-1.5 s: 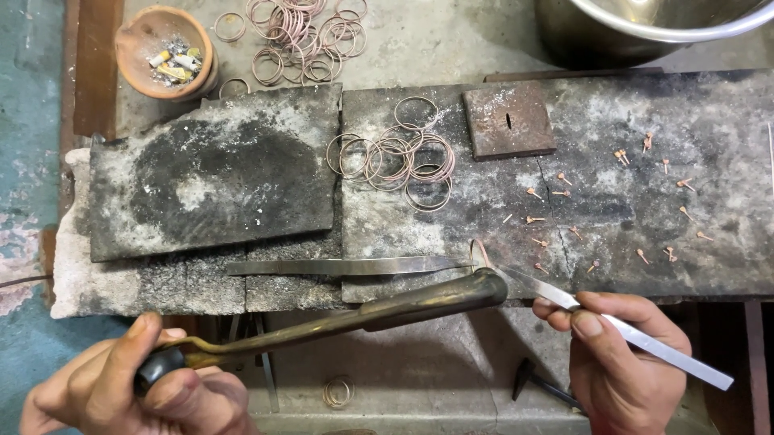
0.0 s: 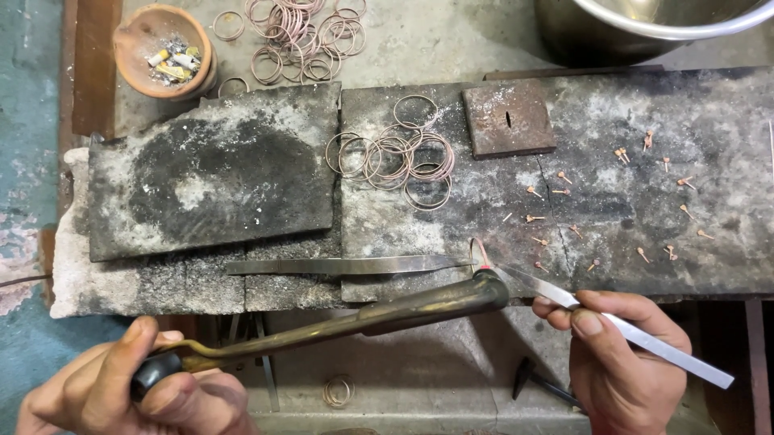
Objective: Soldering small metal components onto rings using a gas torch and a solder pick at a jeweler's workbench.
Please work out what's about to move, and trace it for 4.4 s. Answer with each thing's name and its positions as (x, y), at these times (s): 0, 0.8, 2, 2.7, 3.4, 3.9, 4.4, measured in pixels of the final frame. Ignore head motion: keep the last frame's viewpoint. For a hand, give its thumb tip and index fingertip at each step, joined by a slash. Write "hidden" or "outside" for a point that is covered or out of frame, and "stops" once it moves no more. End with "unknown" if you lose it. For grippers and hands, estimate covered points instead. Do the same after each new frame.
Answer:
brass gas torch: (327, 327) (330, 327) (323, 327) (311, 323) (328, 334) stops
left hand: (158, 375)/(137, 324) (164, 377)/(141, 325) (155, 381)/(125, 330) (150, 385)/(111, 343) (188, 379)/(172, 367) (170, 376)/(141, 338) (185, 379)/(178, 363)

